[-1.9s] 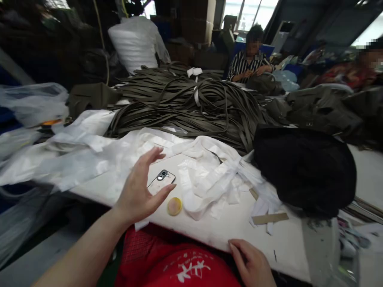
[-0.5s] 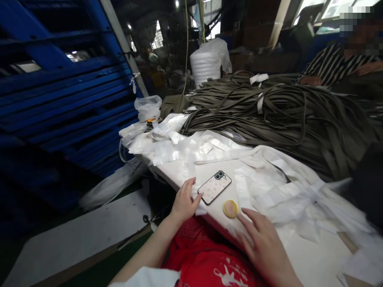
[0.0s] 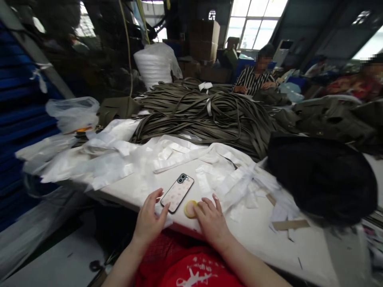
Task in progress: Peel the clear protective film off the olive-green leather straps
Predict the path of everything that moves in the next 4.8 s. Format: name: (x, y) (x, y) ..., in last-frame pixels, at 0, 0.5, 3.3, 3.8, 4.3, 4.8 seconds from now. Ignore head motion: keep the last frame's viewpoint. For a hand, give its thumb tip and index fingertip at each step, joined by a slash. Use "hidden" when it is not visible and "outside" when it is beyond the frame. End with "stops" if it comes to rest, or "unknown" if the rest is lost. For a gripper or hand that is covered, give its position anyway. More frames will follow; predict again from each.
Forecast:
yellow tape roll: (191, 209) (191, 211) (280, 235) stops
long clear plastic film sleeve: hidden hidden (260, 192) (211, 210) (171, 279) (192, 250)
left hand: (169, 203)/(163, 190) (176, 203)/(175, 191) (185, 184)/(180, 187) (77, 235)/(74, 238) unknown

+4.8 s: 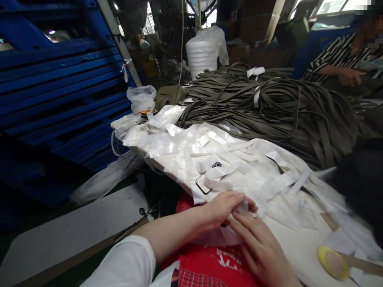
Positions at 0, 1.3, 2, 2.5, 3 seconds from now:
long clear plastic film sleeve: (224, 230) (263, 220) (250, 228) (250, 234) (250, 231)
left hand: (246, 196)/(253, 208) (263, 231)/(264, 245) (249, 237)/(253, 262) (250, 244)/(253, 266) (250, 244)/(244, 269)
right hand: (247, 240)/(234, 223) (342, 282)/(325, 252) (254, 231)/(251, 232) (254, 233)/(260, 242) (249, 233)/(260, 246)

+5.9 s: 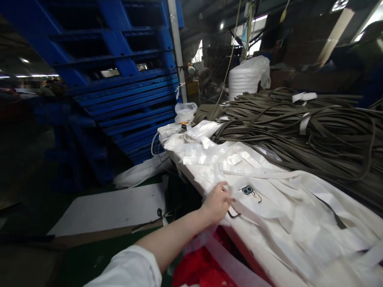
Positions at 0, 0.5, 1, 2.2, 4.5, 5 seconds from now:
long clear plastic film sleeve: (224, 257) (232, 257) (240, 258) (271, 255) hidden hidden
olive-green leather strap: hidden hidden hidden hidden (322, 175) (313, 157)

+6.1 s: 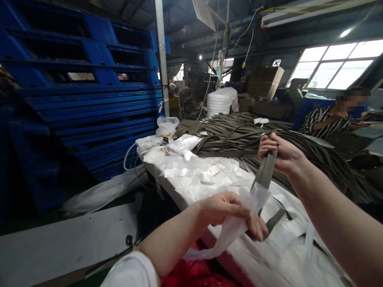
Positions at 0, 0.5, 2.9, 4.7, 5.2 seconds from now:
long clear plastic film sleeve: (239, 219) (239, 234) (213, 233) (236, 243) (237, 242)
olive-green leather strap: (266, 171) (270, 196) hidden hidden hidden
left hand: (248, 213)/(251, 234) (253, 238)/(255, 259) (210, 244)/(213, 263) (238, 253)/(237, 269) (239, 252)/(237, 270)
right hand: (272, 129)/(271, 137) (263, 198)/(258, 202) unknown

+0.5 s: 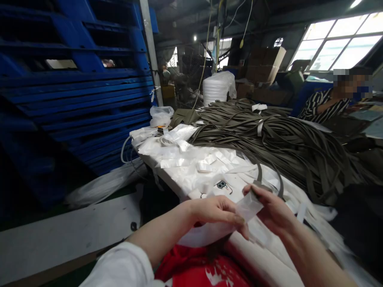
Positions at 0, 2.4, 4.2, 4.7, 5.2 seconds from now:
long clear plastic film sleeve: (230, 219) (206, 219) (229, 227) (229, 226) (229, 232)
olive-green leather strap: (263, 182) hidden hidden hidden (268, 220)
left hand: (243, 224)/(245, 242) (202, 230)/(207, 246) (230, 237)/(229, 250) (231, 235)/(230, 250) (230, 245)/(229, 256)

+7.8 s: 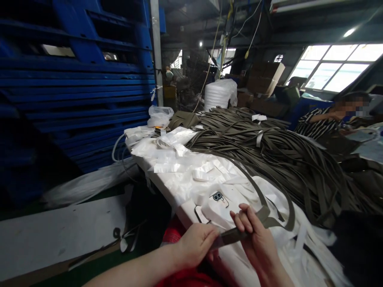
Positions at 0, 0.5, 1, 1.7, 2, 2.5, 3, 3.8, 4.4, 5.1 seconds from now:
long clear plastic film sleeve: (218, 241) (218, 235) (172, 270) (216, 224) (223, 236) (228, 224) (224, 232) (226, 223) (236, 230) (227, 237)
olive-green leather strap: (254, 226) (244, 225) (235, 222) (245, 211) (246, 223) (246, 217) (249, 219) (249, 214) (263, 218) (266, 228)
left hand: (221, 229)/(217, 253) (220, 229)/(213, 245) (222, 217)/(214, 233) (220, 210)/(214, 231) (229, 223)/(223, 246) (235, 213)/(234, 234) (227, 220)/(219, 240) (231, 213)/(230, 230) (242, 216)/(240, 236) (230, 228)/(223, 246)
right hand: (250, 206)/(243, 207) (252, 204)/(249, 204) (241, 202)/(238, 214) (267, 198)/(253, 193) (271, 194)/(260, 188) (253, 198)/(246, 217) (277, 191)/(269, 190) (255, 195)/(251, 214) (249, 208)/(237, 213) (244, 218)/(224, 219)

